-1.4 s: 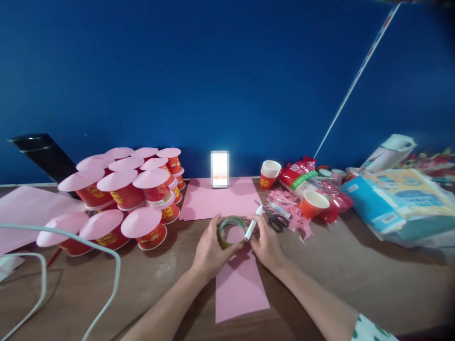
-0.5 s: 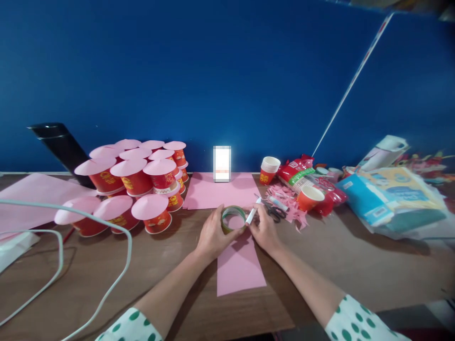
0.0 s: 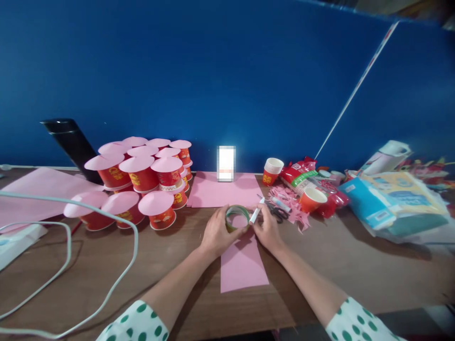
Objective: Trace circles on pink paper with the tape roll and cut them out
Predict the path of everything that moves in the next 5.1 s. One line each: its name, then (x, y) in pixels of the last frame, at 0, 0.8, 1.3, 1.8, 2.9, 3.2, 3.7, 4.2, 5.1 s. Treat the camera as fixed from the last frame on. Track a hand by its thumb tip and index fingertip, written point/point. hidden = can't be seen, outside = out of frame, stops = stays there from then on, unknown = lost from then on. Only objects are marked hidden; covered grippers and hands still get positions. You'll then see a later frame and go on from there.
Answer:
left hand: (244, 229)/(231, 205) (244, 229)/(232, 206) (244, 228)/(238, 208) (244, 230)/(244, 223) (244, 229)/(240, 234) stops

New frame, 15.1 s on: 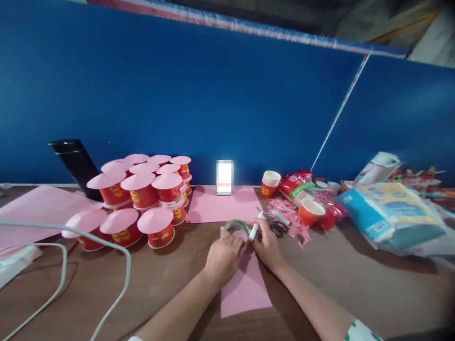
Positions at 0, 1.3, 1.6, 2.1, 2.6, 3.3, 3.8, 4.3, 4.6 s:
white marker pen: (255, 229) (216, 210) (213, 216) (213, 218) (213, 219) (221, 211) (230, 208) (238, 207) (243, 207)
right hand: (254, 233)/(250, 224) (212, 213)/(216, 217) (209, 219)/(215, 223) (210, 221)/(214, 225) (211, 223)/(213, 226) (217, 214)/(224, 218) (227, 209)/(229, 213) (235, 207)/(236, 212) (239, 208)/(240, 213)

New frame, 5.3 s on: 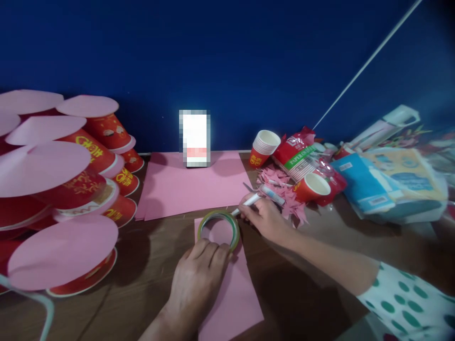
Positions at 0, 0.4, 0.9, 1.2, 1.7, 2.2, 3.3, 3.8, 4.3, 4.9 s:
white marker pen: (246, 205) (255, 217) (260, 232) (260, 242) (260, 256) (257, 269) (231, 209) (225, 211) (226, 206) (225, 206)
yellow-green tape roll: (218, 233) (219, 232) (219, 233) (218, 235) (219, 237) (218, 237) (215, 234) (216, 237) (216, 235) (215, 241)
left hand: (227, 256)/(228, 250) (225, 255)/(227, 250) (227, 255)/(226, 253) (230, 257)/(225, 253) (231, 258)/(225, 255) (227, 257)/(224, 256) (229, 255)/(223, 254) (231, 260)/(225, 257) (183, 229)/(188, 218) (200, 226)/(196, 224)
right hand: (241, 205)/(241, 213) (252, 217)/(250, 223) (255, 233)/(252, 234) (255, 243)/(253, 243) (254, 258)/(252, 253) (250, 270)/(248, 265) (225, 219)/(221, 208) (222, 217)/(219, 212) stops

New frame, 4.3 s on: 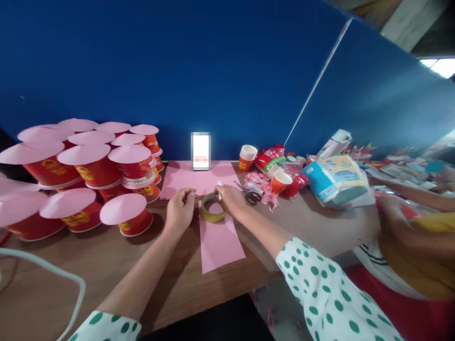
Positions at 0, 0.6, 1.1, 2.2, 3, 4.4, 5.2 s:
white marker pen: (220, 189) (219, 188) (219, 187) (200, 233) (197, 231) (217, 237) (229, 234)
left hand: (194, 192)/(196, 190) (204, 193)/(201, 196) (208, 197)/(207, 197) stops
right hand: (219, 196)/(216, 194) (217, 196)/(215, 193) (219, 198)/(216, 194) (197, 231)/(202, 230) (196, 228)/(199, 223) (216, 246)/(217, 239) (226, 233)/(224, 230)

